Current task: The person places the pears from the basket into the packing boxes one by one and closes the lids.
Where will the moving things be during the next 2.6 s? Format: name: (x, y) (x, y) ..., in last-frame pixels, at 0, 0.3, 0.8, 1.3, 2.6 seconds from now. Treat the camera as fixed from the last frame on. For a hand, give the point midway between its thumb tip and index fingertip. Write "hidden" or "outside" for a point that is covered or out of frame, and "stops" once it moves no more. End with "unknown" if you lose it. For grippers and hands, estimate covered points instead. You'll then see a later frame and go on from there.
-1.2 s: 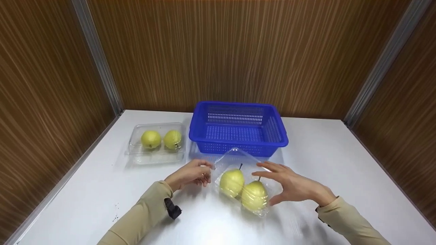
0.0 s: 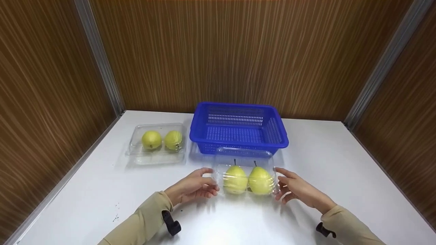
right hand: (280, 171) (275, 175) (275, 178) stops

